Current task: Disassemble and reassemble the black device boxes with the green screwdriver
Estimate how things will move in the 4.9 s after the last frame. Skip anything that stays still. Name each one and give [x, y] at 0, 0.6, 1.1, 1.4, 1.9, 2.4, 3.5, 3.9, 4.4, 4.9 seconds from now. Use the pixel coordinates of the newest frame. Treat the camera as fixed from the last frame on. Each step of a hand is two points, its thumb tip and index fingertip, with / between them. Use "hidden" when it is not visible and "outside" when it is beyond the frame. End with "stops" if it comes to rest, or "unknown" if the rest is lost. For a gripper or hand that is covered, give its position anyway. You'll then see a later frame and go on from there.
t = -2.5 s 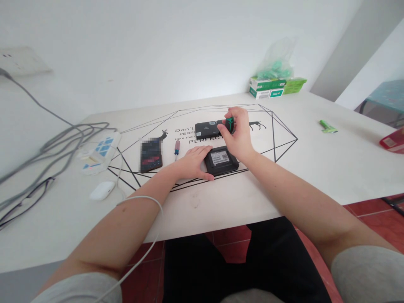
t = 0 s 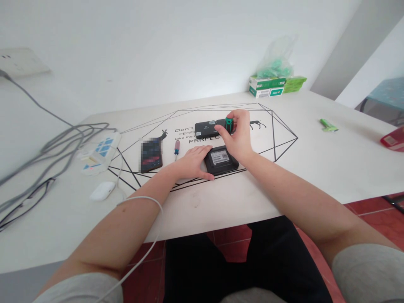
green-handled screwdriver: [229, 129] [228, 124] [227, 124] [227, 124] [226, 127] [222, 133] [220, 135] stops
black device box: [222, 161] [222, 160] [221, 160] [221, 160] [224, 163] [227, 165] stops
left hand: [215, 179]/[213, 147] [215, 179]/[212, 147] [214, 179]/[213, 147] [214, 180]/[209, 147] [216, 183]/[215, 152] [220, 186]/[218, 158] [218, 164]/[219, 158] [215, 160]/[218, 157] stops
right hand: [218, 126]/[226, 118] [228, 120]/[226, 116] [227, 122]/[222, 116] [225, 124]/[222, 115] [224, 124]/[224, 113] [219, 127]/[221, 116] [216, 130]/[217, 117] [216, 130]/[216, 118] stops

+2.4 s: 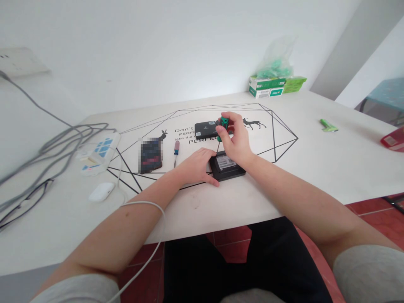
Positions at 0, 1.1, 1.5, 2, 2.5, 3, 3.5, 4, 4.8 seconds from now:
green-handled screwdriver: [222, 134] [220, 136] [220, 136] [218, 137] [219, 137] [219, 136] [217, 138] [213, 137] [213, 135]
left hand: [220, 187]/[218, 158] [218, 164]/[219, 158] [215, 161]/[218, 158] [214, 159]/[217, 158] [215, 160]/[219, 157] [217, 163]/[218, 156] [214, 158]/[215, 159] [215, 159]/[216, 156] [219, 166]/[218, 154]
right hand: [219, 128]/[220, 116] [216, 130]/[217, 117] [216, 131]/[216, 118] [216, 133]/[214, 120] [216, 132]/[215, 120] [216, 132]/[215, 119] [214, 135]/[212, 123] [217, 132]/[207, 120] [209, 138]/[208, 124]

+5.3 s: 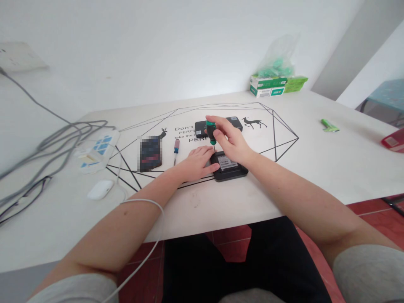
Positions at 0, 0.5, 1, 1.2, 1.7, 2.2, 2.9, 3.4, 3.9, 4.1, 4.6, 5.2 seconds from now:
right hand: [216, 131]/[205, 120] [211, 136]/[207, 120] [209, 136]/[209, 120] [208, 139]/[209, 122] [217, 131]/[211, 119] [211, 135]/[210, 122] [215, 131]/[208, 119] [210, 136]/[210, 120] [212, 134]/[210, 121] [210, 134]/[216, 121] [217, 129]/[210, 120] [220, 126]/[210, 117]

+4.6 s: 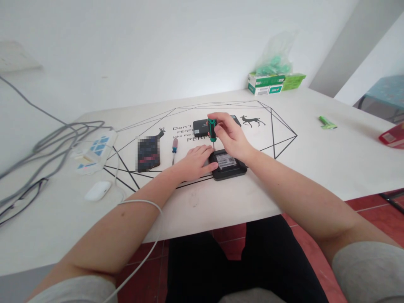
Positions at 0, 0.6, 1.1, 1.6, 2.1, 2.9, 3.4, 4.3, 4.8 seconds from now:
right hand: [216, 128]/[208, 120] [218, 125]/[208, 116] [213, 132]/[206, 120] [208, 134]/[213, 120] [211, 133]/[206, 120] [206, 138]/[207, 122] [215, 128]/[208, 119] [206, 136]/[211, 121] [211, 137]/[208, 119]

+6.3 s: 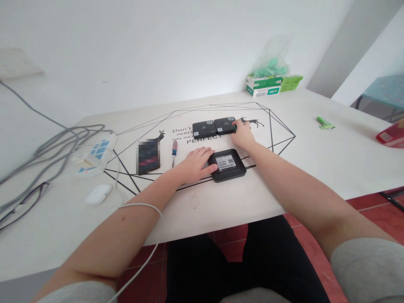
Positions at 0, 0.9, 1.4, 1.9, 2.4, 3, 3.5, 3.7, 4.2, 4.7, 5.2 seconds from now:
black device box: [227, 165] [227, 165] [226, 164] [225, 163] [212, 154] [205, 159] [205, 153] [204, 155] [206, 155] [203, 158] [195, 152]
left hand: [217, 166]/[215, 153] [217, 165]/[215, 153] [219, 183]/[214, 151] [219, 183]/[213, 149] [220, 177]/[217, 145] [213, 175]/[215, 150] [209, 172]/[207, 160] [207, 174]/[200, 148] [210, 170]/[200, 140] [206, 174]/[201, 142] [195, 166]/[187, 139]
right hand: [235, 136]/[233, 125] [235, 134]/[238, 126] [219, 145]/[229, 145] [216, 140]/[226, 148] [205, 158]/[199, 129] [210, 178]/[196, 145] [207, 173]/[197, 140] [207, 173]/[197, 142] [208, 172]/[198, 143] [205, 176]/[197, 147] [203, 168]/[200, 147]

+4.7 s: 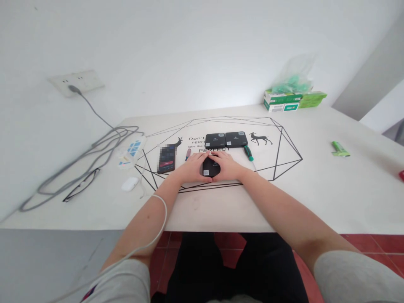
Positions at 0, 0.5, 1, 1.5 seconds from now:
black device box: [211, 167] [205, 160] [189, 140] hidden
left hand: [211, 181]/[211, 151] [203, 172]/[200, 148] [190, 139]/[181, 133] unknown
right hand: [210, 182]/[207, 155] [209, 175]/[210, 155] [218, 158]/[217, 155] [221, 157]/[219, 156]

